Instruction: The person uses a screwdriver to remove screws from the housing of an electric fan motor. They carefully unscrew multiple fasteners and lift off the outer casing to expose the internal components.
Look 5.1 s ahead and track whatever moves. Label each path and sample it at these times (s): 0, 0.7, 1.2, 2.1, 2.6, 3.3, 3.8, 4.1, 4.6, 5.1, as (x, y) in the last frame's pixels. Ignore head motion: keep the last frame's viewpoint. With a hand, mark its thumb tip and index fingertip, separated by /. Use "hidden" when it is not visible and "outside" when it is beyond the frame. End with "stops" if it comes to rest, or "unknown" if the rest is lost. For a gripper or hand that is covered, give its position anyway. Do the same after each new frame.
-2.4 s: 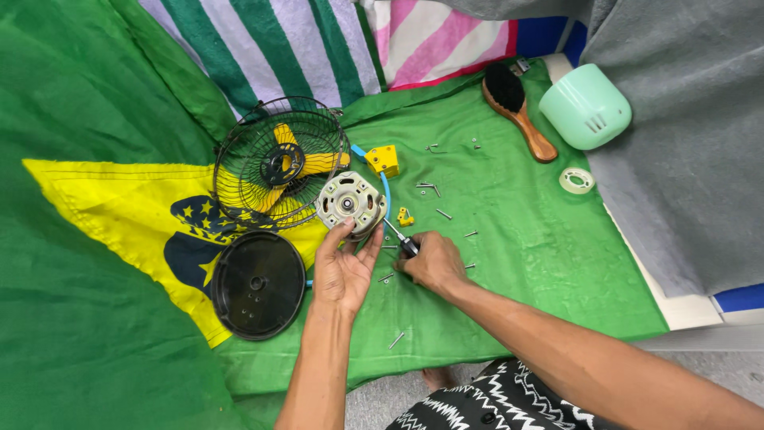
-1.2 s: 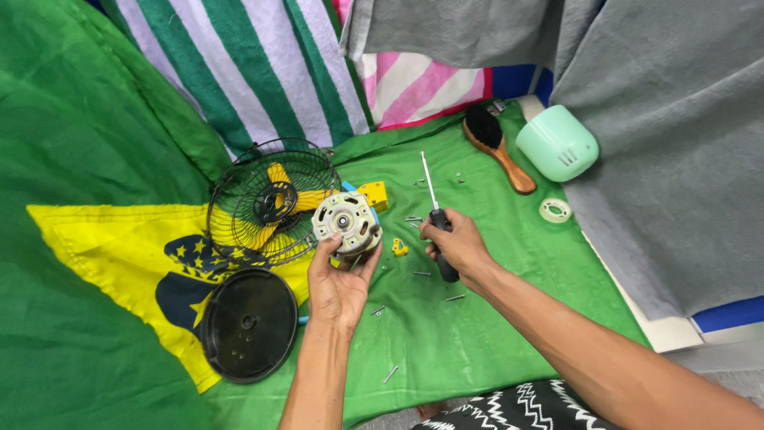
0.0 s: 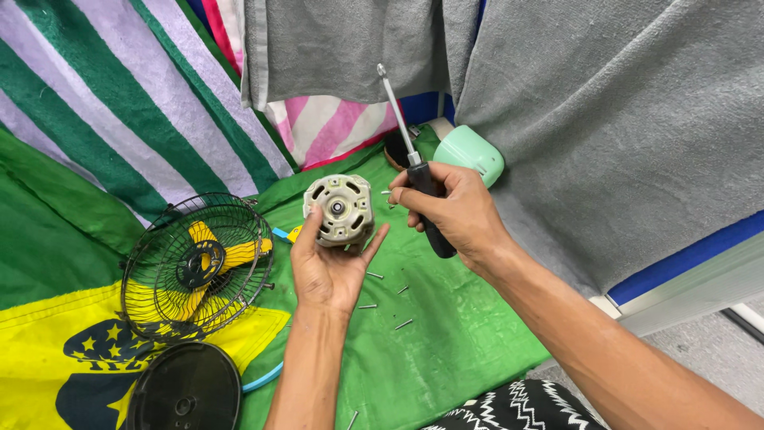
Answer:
metal fan motor: (339, 211) (322, 208) (322, 210) (322, 220) (329, 213) (343, 210) (356, 220) (359, 227) (363, 233) (364, 255)
black-handled screwdriver: (418, 171) (377, 197) (376, 198) (386, 217) (396, 209) (399, 199) (390, 212) (386, 216) (385, 231) (368, 253)
left hand: (315, 210)/(331, 195) (300, 212)/(315, 202) (301, 214)/(313, 204) (289, 227)/(325, 217) (294, 220)/(335, 207) (308, 216)/(353, 211) (321, 220)/(373, 220) (327, 228)/(375, 227) (330, 233)/(381, 241) (334, 253)/(386, 264)
right hand: (395, 196)/(393, 190) (363, 220)/(362, 218) (360, 221)/(362, 220) (366, 230)/(368, 231) (379, 223)/(376, 222) (379, 223)/(384, 212) (390, 224)/(392, 207) (392, 230)/(392, 211) (386, 239)/(378, 213) (375, 272)/(368, 242)

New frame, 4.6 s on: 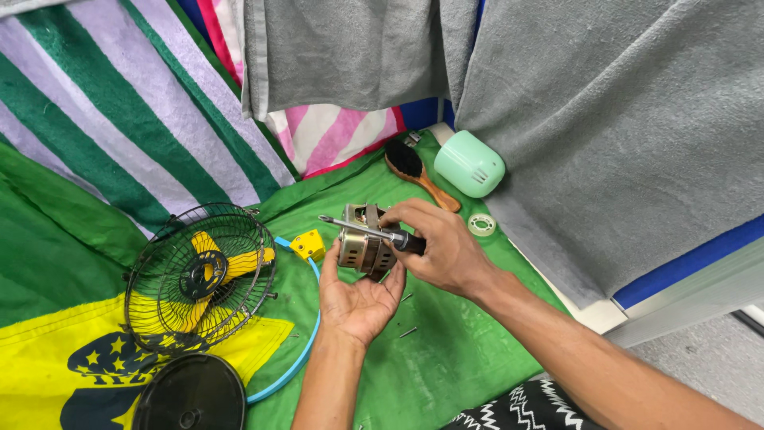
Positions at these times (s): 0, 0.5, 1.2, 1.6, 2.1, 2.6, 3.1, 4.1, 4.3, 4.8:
metal fan motor: (368, 240) (369, 262) (384, 291) (383, 283) (387, 290) (379, 290) (306, 311) (295, 320) (304, 309) (383, 275)
black-handled screwdriver: (392, 238) (374, 260) (372, 263) (378, 249) (387, 249) (375, 249) (378, 262) (352, 288) (376, 261) (441, 233)
left hand: (335, 240)/(385, 247) (338, 260)/(390, 270) (364, 268)/(351, 256) (388, 286)/(373, 263) (385, 281)/(380, 266) (367, 279)/(361, 265) (276, 322)/(270, 309) (271, 328)/(260, 318) (285, 310)/(274, 301) (361, 264)/(359, 256)
right hand: (392, 246)/(384, 220) (381, 279)/(374, 249) (382, 290)/(393, 265) (382, 281)/(396, 257) (386, 284)/(402, 264) (373, 275)/(382, 260) (362, 274)/(366, 277) (347, 305)/(352, 303) (363, 276)/(365, 274) (418, 247)/(424, 247)

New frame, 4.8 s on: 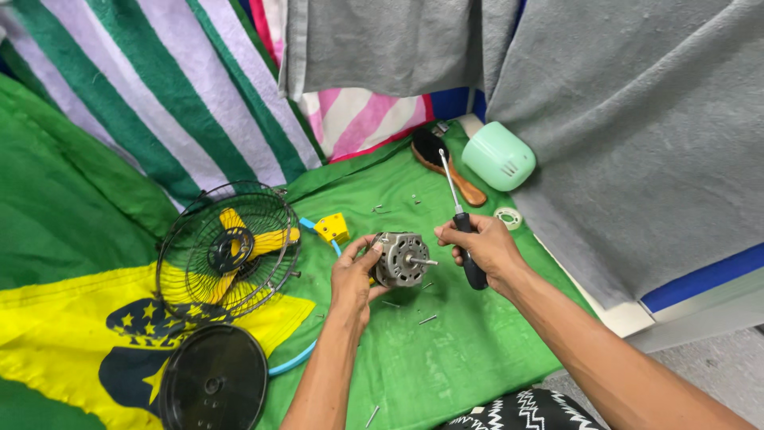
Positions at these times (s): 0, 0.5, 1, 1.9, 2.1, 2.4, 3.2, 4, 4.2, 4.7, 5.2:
metal fan motor: (400, 259) (408, 266) (414, 279) (410, 288) (409, 290) (410, 285) (417, 279) (428, 275) stops
black-handled screwdriver: (461, 220) (459, 220) (450, 235) (443, 232) (440, 233) (449, 231) (458, 228) (476, 239) stops
left hand: (379, 247)/(377, 239) (389, 249)/(390, 243) (401, 252)/(405, 248) (407, 260)/(414, 257) (410, 264)/(424, 259) (412, 259)/(424, 254) (423, 253)/(417, 245) (450, 253)/(441, 246) (452, 250)/(446, 244) (449, 246)/(446, 243) (448, 245)/(437, 242)
right hand: (437, 233)/(443, 234) (442, 238)/(442, 234) (433, 254)/(435, 253) (430, 251)/(430, 247) (430, 250)/(430, 247) (436, 249)/(436, 245) (445, 247)/(446, 243) (460, 248)/(460, 249) stops

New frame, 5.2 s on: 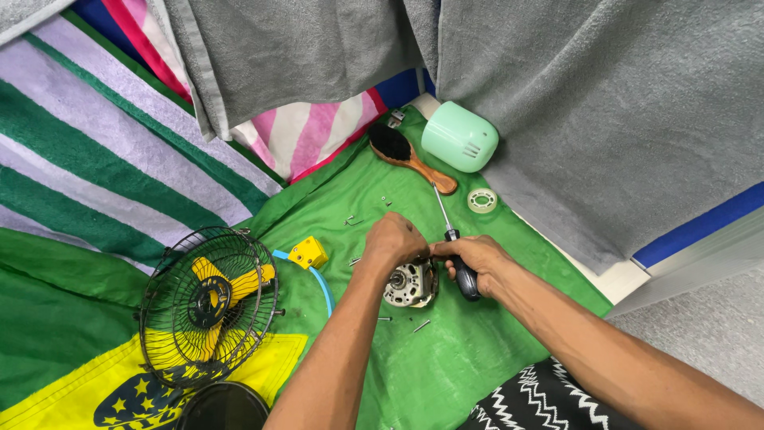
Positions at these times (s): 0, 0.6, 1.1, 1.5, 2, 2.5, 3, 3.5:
metal fan motor: (408, 282) (409, 279) (406, 278) (415, 282) (406, 286) (384, 295) stops
black-handled screwdriver: (451, 236) (455, 235) (454, 236) (451, 239) (438, 245) (409, 249) stops
left hand: (424, 247)/(413, 245) (425, 249)/(405, 244) (413, 234)/(399, 238) (406, 262)/(407, 253) (390, 276)/(390, 266) (366, 295)/(358, 282) (357, 296)/(356, 283) (363, 290)/(359, 285)
right hand: (435, 248)/(434, 250) (437, 246)/(436, 250) (438, 251)/(432, 250) (432, 260)/(432, 253) (416, 269)/(421, 262) (390, 273)/(395, 268) stops

